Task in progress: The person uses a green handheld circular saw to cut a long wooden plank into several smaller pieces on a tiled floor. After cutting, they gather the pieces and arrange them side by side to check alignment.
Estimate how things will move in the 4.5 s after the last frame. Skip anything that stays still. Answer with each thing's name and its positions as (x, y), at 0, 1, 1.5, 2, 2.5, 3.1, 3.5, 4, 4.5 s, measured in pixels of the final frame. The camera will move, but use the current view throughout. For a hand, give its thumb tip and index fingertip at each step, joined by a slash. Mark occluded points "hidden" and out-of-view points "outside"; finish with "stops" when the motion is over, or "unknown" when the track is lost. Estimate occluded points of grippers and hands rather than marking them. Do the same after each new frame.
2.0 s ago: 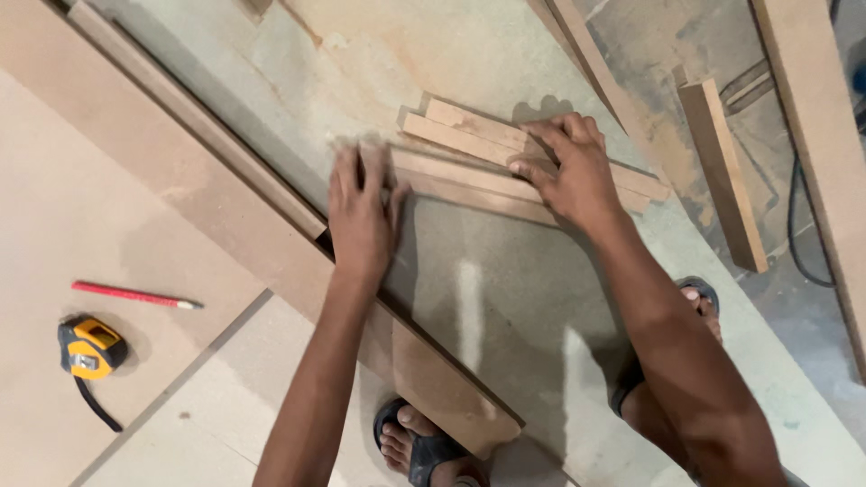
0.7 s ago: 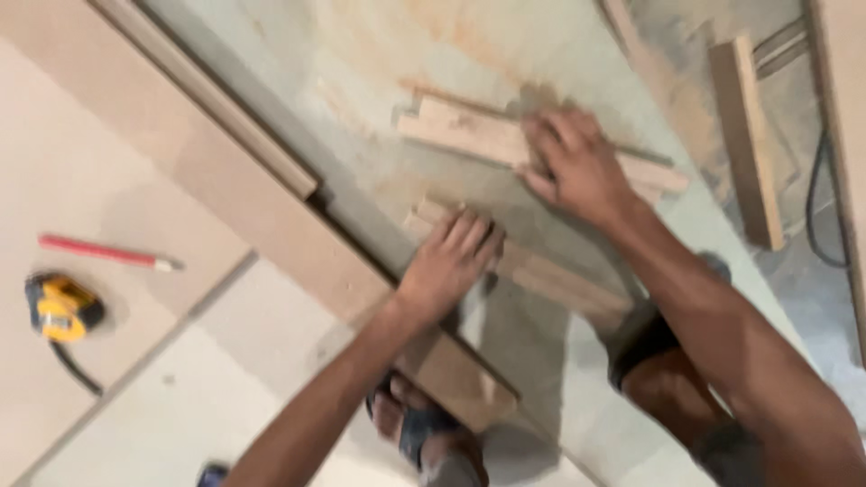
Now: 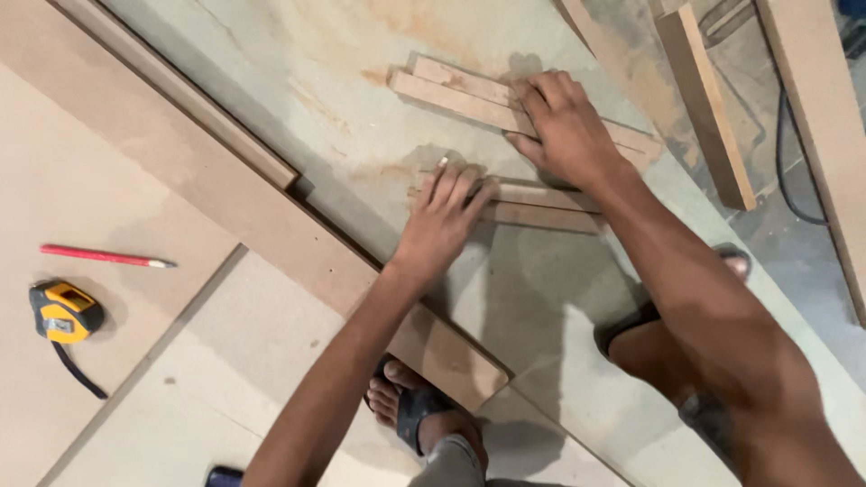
short wooden strip: (537, 106) (544, 132) (544, 132) (544, 132) (544, 132) (544, 132) (544, 132) (542, 126) (535, 118)
short wooden strip: (517, 122) (528, 148) (529, 153) (529, 152) (524, 158) (530, 144) (530, 144) (526, 143) (526, 137)
short wooden strip: (521, 195) (521, 170) (521, 170) (522, 169) (520, 175) (522, 162) (522, 160) stops
short wooden strip: (516, 214) (518, 187) (517, 188) (518, 186) (517, 192) (518, 178) (517, 177) stops
left hand: (470, 213)/(492, 172) (410, 153)/(398, 127) (412, 154)/(402, 133) (410, 157)/(400, 140) (411, 160)/(393, 142) (406, 161)/(399, 146) (406, 161)/(397, 146) (392, 114)/(399, 99) (386, 113)/(397, 96)
right hand: (513, 129)/(521, 81) (622, 195)/(642, 181) (623, 188)/(640, 175) (624, 185)/(636, 180) (623, 190)/(634, 184) (620, 201)/(630, 193) (620, 199)/(627, 190) (654, 162)/(658, 150) (647, 161)/(649, 146)

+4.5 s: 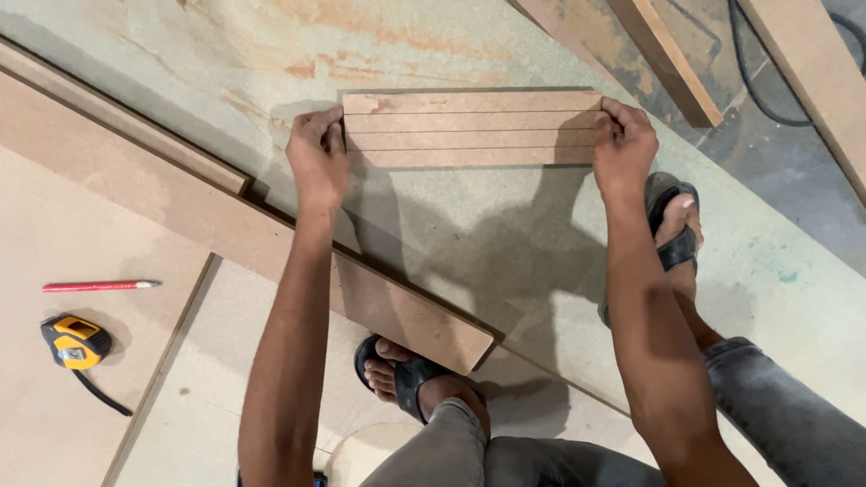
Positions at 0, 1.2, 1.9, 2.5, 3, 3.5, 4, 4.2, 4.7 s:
short wooden strip: (472, 101) (471, 103) (469, 106) (464, 94) (453, 97) (442, 100) (442, 103) (442, 102) (447, 107)
short wooden strip: (471, 122) (470, 122) (469, 124) (466, 113) (458, 115) (449, 118) (445, 122) stops
short wooden strip: (471, 139) (470, 139) (469, 143) (468, 131) (462, 133) (455, 135) (451, 139) stops
short wooden strip: (471, 157) (471, 157) (469, 160) (468, 149) (462, 151) (455, 153) stops
left hand: (333, 129)/(339, 110) (345, 128)/(342, 118) (340, 130)/(335, 118) (348, 141)/(330, 118) (343, 146)/(336, 118) (337, 142)/(331, 129) (334, 134)/(331, 132) stops
right hand: (605, 119)/(605, 103) (601, 123)/(602, 107) (598, 124)/(606, 102) (427, 165)/(404, 75) (422, 166)/(399, 82) (423, 167)/(394, 93) (400, 117)/(391, 99) (399, 116)/(391, 99) (401, 128)/(395, 101)

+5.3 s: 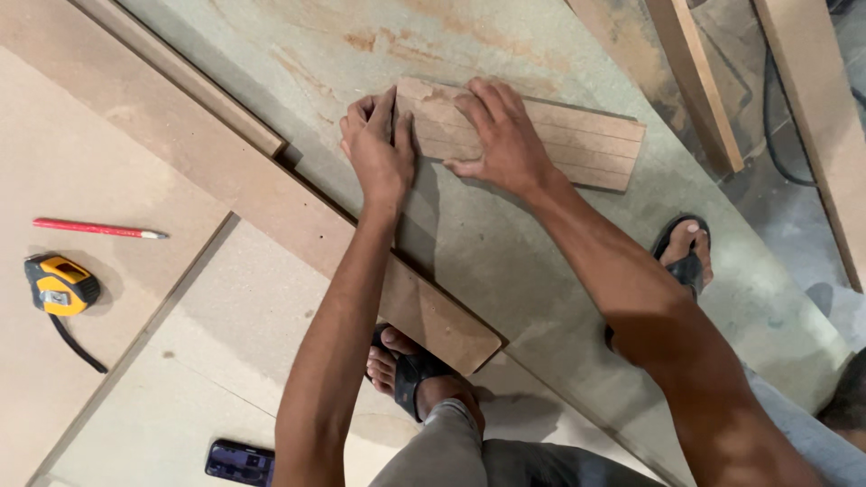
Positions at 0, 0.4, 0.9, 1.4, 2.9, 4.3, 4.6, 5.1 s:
short wooden strip: (521, 110) (521, 108) (523, 101) (522, 105) (485, 77) stops
short wooden strip: (518, 129) (517, 127) (520, 122) (518, 125) (486, 98) stops
short wooden strip: (514, 146) (514, 146) (516, 141) (514, 142) (487, 117) stops
short wooden strip: (511, 164) (511, 162) (513, 158) (511, 159) (487, 134) (490, 128) (490, 127) (485, 133)
left hand: (407, 116)/(392, 91) (402, 115)/(390, 99) (394, 135)/(387, 119) (392, 144)/(385, 129) (407, 151)/(406, 70) (453, 144)/(453, 50) (454, 143)/(455, 52) (453, 148)/(455, 59)
right hand: (451, 170)/(458, 101) (450, 169)/(457, 97) (451, 163)/(458, 90) (449, 165)/(457, 94) (533, 143)/(542, 55) (532, 142)/(544, 56) (532, 147)/(549, 53) (542, 147)/(561, 63)

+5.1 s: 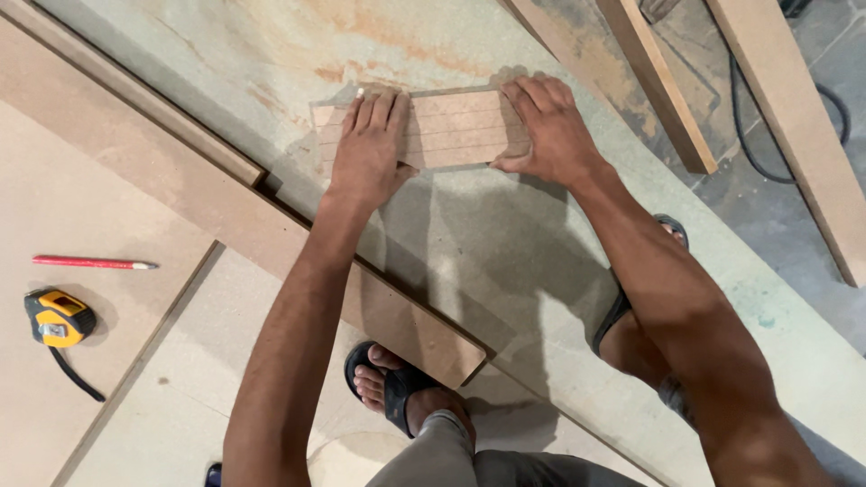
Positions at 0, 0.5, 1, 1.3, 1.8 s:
left hand: (411, 174)/(403, 91) (410, 174)/(399, 91) (412, 170)/(379, 96) (409, 177)/(392, 132) (418, 167)/(404, 121)
right hand: (500, 168)/(509, 88) (499, 169)/(508, 87) (482, 173)/(493, 89) (444, 166)/(450, 108) (426, 167)/(423, 108)

